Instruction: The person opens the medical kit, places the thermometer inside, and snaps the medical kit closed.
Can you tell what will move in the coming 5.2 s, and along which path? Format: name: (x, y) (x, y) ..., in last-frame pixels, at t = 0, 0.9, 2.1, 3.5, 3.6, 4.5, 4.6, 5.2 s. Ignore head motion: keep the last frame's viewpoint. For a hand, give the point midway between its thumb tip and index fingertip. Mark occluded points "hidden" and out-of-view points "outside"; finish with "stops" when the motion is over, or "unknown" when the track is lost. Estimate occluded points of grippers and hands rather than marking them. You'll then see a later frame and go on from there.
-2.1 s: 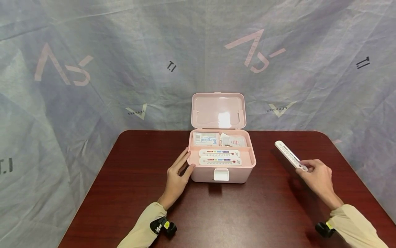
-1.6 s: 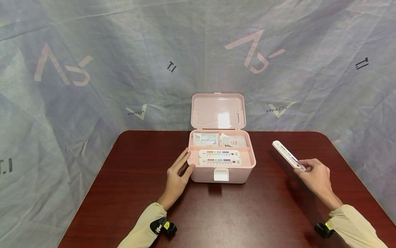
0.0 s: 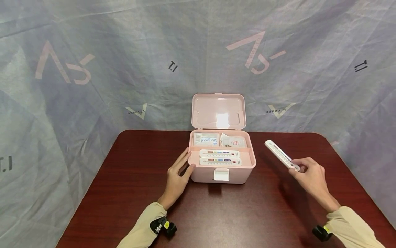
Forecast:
white cased thermometer: (282, 156) (279, 154) (274, 152) (267, 151) (267, 151) (256, 153) (256, 153) (251, 153)
right hand: (292, 167) (290, 166) (287, 164) (280, 163) (279, 163) (270, 164) (270, 164) (265, 164)

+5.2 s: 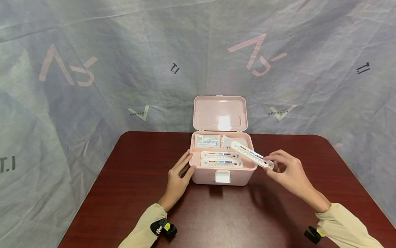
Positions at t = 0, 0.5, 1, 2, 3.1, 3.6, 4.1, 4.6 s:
white cased thermometer: (252, 155) (247, 155) (244, 154) (237, 154) (232, 156) (230, 157) (228, 157) (226, 158)
right hand: (267, 166) (263, 165) (259, 162) (253, 161) (246, 162) (246, 162) (244, 161) (242, 162)

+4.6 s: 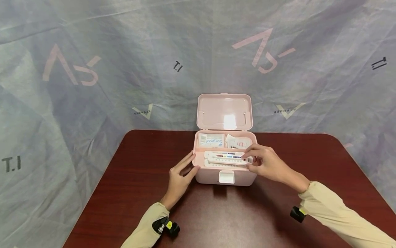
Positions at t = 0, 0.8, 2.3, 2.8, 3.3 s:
left hand: (197, 162) (197, 162) (194, 150) (191, 144) (186, 134)
right hand: (247, 163) (243, 162) (247, 153) (254, 142) (258, 131)

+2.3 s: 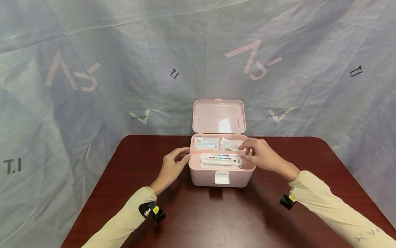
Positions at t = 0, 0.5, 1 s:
left hand: (190, 152) (188, 147) (183, 137)
right hand: (241, 153) (247, 143) (250, 133)

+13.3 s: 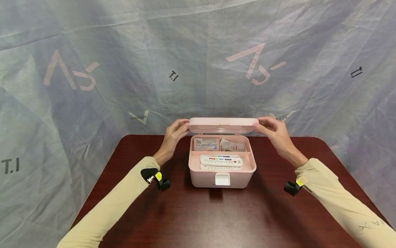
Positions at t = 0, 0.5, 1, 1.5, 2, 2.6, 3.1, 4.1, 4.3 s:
pink medical kit lid: (223, 125) (224, 126) (224, 127) (223, 129) (224, 132) (224, 134) (224, 135) (224, 138) (223, 138)
left hand: (190, 123) (190, 124) (189, 126) (190, 128) (190, 130) (192, 134) (193, 135) (192, 139) (192, 140)
right hand: (255, 123) (255, 125) (256, 127) (256, 129) (255, 132) (255, 136) (255, 138) (255, 142) (255, 143)

